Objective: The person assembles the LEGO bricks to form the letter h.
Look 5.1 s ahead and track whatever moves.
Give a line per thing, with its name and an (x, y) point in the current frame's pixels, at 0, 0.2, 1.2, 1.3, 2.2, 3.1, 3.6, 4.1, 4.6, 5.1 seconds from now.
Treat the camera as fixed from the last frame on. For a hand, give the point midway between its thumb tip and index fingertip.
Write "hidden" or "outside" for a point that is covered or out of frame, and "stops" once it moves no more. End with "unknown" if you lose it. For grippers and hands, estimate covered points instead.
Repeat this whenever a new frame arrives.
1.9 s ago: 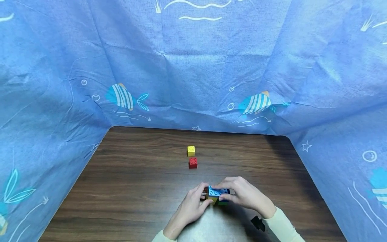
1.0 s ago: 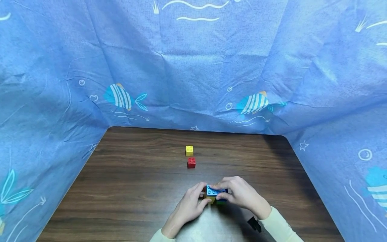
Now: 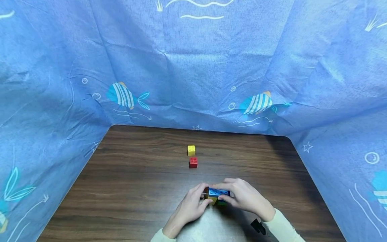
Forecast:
right hand: (215, 194) (214, 195) (217, 195) (220, 195) (224, 196) (223, 196) (222, 196) (222, 195) stops

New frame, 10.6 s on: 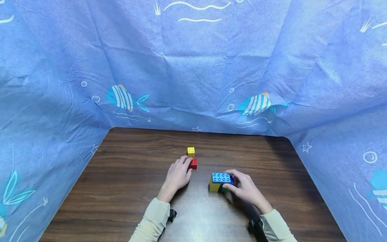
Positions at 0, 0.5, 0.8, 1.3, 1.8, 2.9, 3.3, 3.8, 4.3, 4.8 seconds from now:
small red brick: (193, 164) (193, 164) (194, 163) (194, 163) (194, 164) (217, 165) (219, 172) stops
left hand: (192, 165) (195, 161) (195, 163) (195, 163) (195, 163) (218, 163) (221, 171) stops

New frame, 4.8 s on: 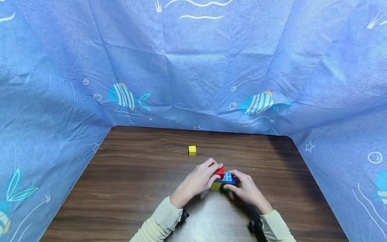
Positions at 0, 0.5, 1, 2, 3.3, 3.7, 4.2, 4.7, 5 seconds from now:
left hand: (222, 172) (222, 173) (222, 176) (222, 175) (220, 171) (201, 148) (193, 150) stops

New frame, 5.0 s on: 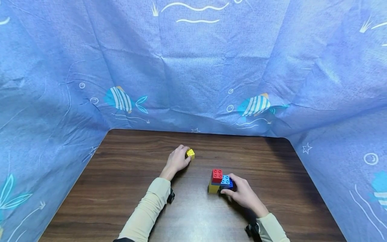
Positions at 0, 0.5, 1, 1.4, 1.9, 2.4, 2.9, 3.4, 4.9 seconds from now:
small yellow brick: (190, 154) (190, 154) (196, 150) (214, 159) (219, 169) stops
left hand: (190, 153) (190, 154) (197, 150) (215, 158) (221, 169) (220, 169) (220, 169) stops

